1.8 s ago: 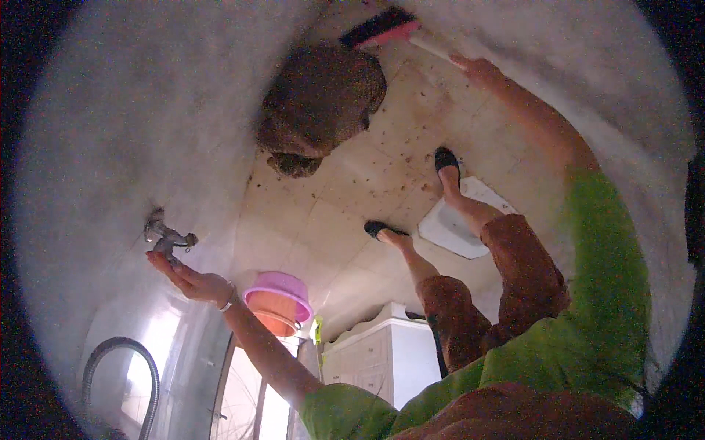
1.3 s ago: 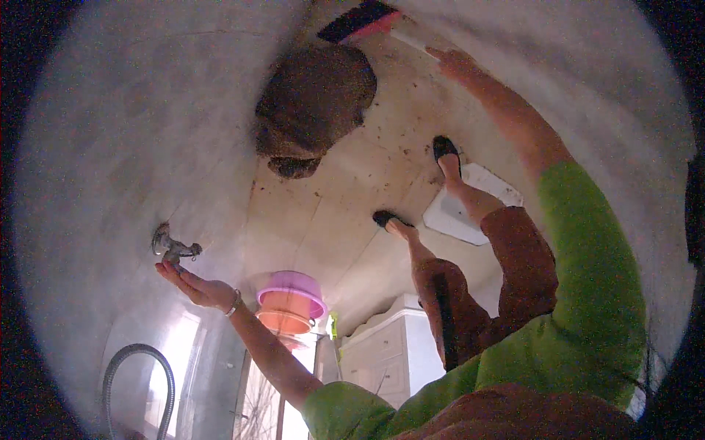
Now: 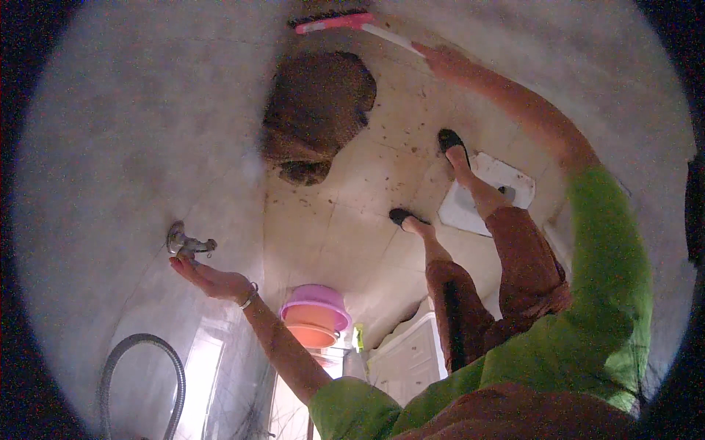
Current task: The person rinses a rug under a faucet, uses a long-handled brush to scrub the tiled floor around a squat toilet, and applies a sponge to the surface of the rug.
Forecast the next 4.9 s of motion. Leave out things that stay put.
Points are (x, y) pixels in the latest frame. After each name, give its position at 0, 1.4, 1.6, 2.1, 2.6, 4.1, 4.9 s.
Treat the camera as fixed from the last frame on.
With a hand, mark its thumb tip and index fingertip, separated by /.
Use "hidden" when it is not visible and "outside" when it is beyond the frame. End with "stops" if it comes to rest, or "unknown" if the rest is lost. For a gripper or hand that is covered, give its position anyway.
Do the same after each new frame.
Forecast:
pink and white long-handled brush: (408, 45) (509, 168) (484, 110) (518, 207) (507, 191) (420, 236) (295, 219)
left hand: (195, 268)/(179, 260) (179, 257)/(164, 244) (182, 264)/(161, 258) (310, 303)/(293, 301) (351, 323)/(334, 318) (387, 345)/(382, 342) (403, 348)/(404, 345)
right hand: (423, 62)/(408, 44) (519, 189)/(515, 170) (487, 136)/(488, 117) (520, 228)/(520, 215) (507, 206)/(511, 191) (440, 244)/(424, 235) (315, 217)/(300, 213)

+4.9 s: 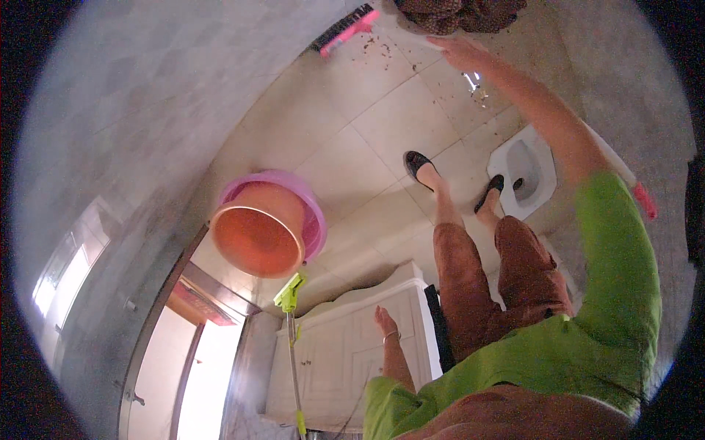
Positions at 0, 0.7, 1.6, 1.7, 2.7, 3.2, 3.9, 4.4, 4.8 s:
pink and white long-handled brush: (424, 41) (462, 60) (410, 66) (420, 71) (536, 179) (486, 177) (551, 200) (533, 176) (574, 199)
left hand: (382, 305)/(380, 302) (386, 300)/(383, 296) (405, 291)/(404, 289) (405, 294)/(403, 291) (437, 310)/(436, 306) (441, 316)/(440, 311) (442, 318)/(440, 315) (429, 325)/(425, 323) (433, 304)/(428, 300)
right hand: (459, 54)/(439, 40) (500, 58)/(489, 45) (431, 79)/(411, 66) (441, 84)/(421, 71) (548, 189)/(537, 176) (500, 181)/(482, 176) (564, 211)/(551, 201) (544, 185)/(538, 176) (581, 211)/(575, 199)

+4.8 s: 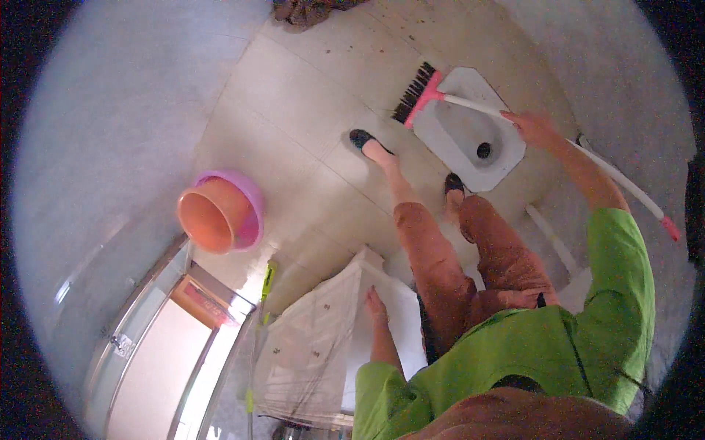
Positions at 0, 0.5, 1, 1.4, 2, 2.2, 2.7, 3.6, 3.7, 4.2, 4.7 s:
pink and white long-handled brush: (498, 113) (325, 48) (493, 75) (440, 11) (499, 33) outside (501, 124) (497, 170) (503, 182) (498, 166) (504, 221)
left hand: (373, 289)/(373, 286) (320, 278)/(323, 276) (294, 256)/(294, 252) (262, 234)/(269, 236) (254, 197)/(255, 203) (235, 183)/(239, 186) (204, 152)/(210, 152) (210, 124)/(213, 127) (220, 114)/(221, 119) (226, 94)/(222, 100) (228, 60)/(223, 66)
right hand: (518, 126)/(499, 113) (341, 52)/(323, 49) (510, 87)/(495, 76) (464, 29)/(449, 16) (515, 52)/(508, 38) (478, 2)/outside (505, 141)/(504, 125) (496, 183)/(499, 171) (503, 195)/(507, 184) (492, 176)/(498, 169) (496, 225)/(501, 224)

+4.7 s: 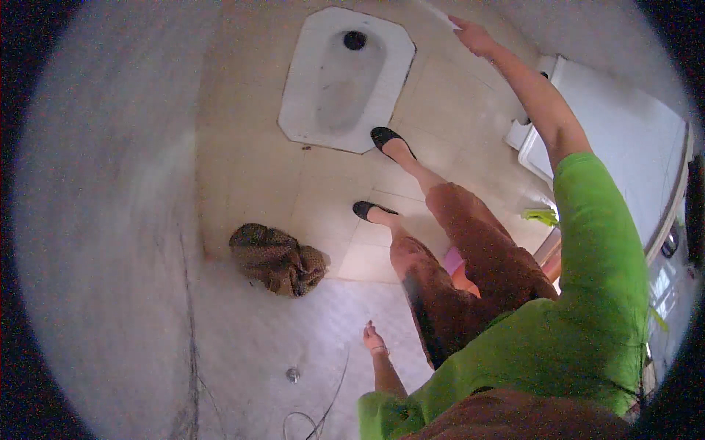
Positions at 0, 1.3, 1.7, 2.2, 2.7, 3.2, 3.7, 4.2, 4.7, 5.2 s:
pink and white long-handled brush: (445, 19) (445, 193) (441, 195) (365, 177) (337, 152) (322, 215) (322, 149) (273, 101) (224, 57) (190, 139)
left hand: (368, 325)/(370, 321) (343, 339)/(341, 336) (362, 334)/(361, 329) (375, 338)/(377, 334) (397, 340)/(397, 334) (429, 316)/(430, 310) (480, 292)/(481, 284) (458, 290)/(457, 285) (474, 285)/(475, 282) (499, 259)/(501, 253)
right hand: (456, 34)/(449, 19) (444, 197)/(442, 178) (439, 198)/(436, 184) (383, 174)/(363, 167) (358, 136)/(339, 142) (346, 192)/(327, 203) (333, 130)/(321, 139) (284, 75)/(266, 80) (227, 30)/(224, 31) (174, 117)/(169, 114)

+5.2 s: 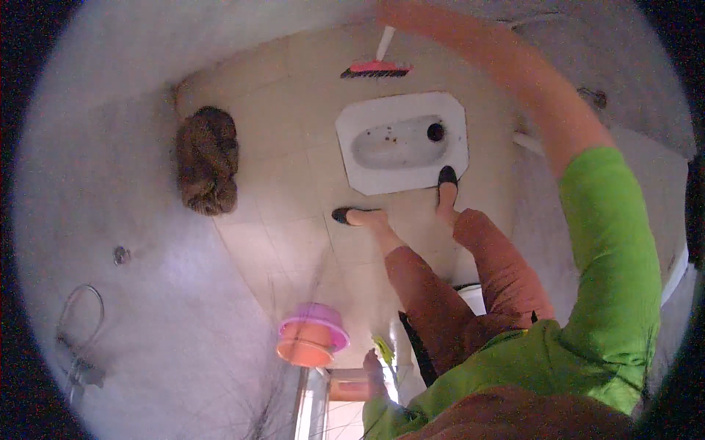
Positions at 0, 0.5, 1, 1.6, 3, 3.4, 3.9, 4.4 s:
pink and white long-handled brush: (387, 37) (371, 31) outside stops
brown woven rug: (207, 159) (207, 159) (207, 159) (207, 159) (207, 159) (207, 159) (207, 159) (187, 174)
left hand: (370, 350)/(372, 348) (387, 352)/(388, 350) (384, 337)/(387, 333) (327, 342)/(333, 336) (330, 294)/(330, 288) (352, 315)/(358, 295) (193, 169)/(183, 184) (171, 213)/(179, 209)
right hand: (407, 18)/(407, 12) (395, 5)/outside (358, 48)/(333, 46) (401, 53)/(379, 30) (300, 156)/(312, 130) (332, 212)/(352, 180) (201, 147)/(196, 139) (150, 163)/(152, 156)

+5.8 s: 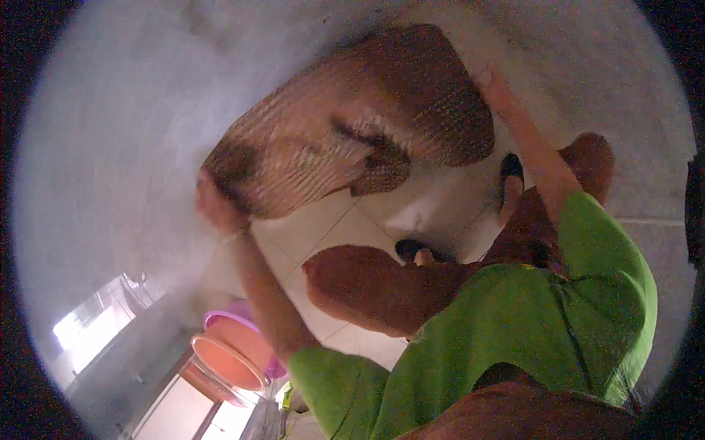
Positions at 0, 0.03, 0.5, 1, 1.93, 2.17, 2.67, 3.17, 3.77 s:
brown woven rug: (352, 123) (353, 118) (436, 67) outside (392, 125) (262, 168) (271, 188) (386, 141) (371, 155)
small yellow sponge: hidden hidden hidden hidden (472, 27) (472, 27) (460, 19) (515, 49) hidden
left hand: (208, 169)/(214, 162) (190, 179)/(203, 172) (74, 258)/(94, 266) unknown
right hand: (476, 62)/(473, 73) (479, 65)/(471, 86) outside unknown

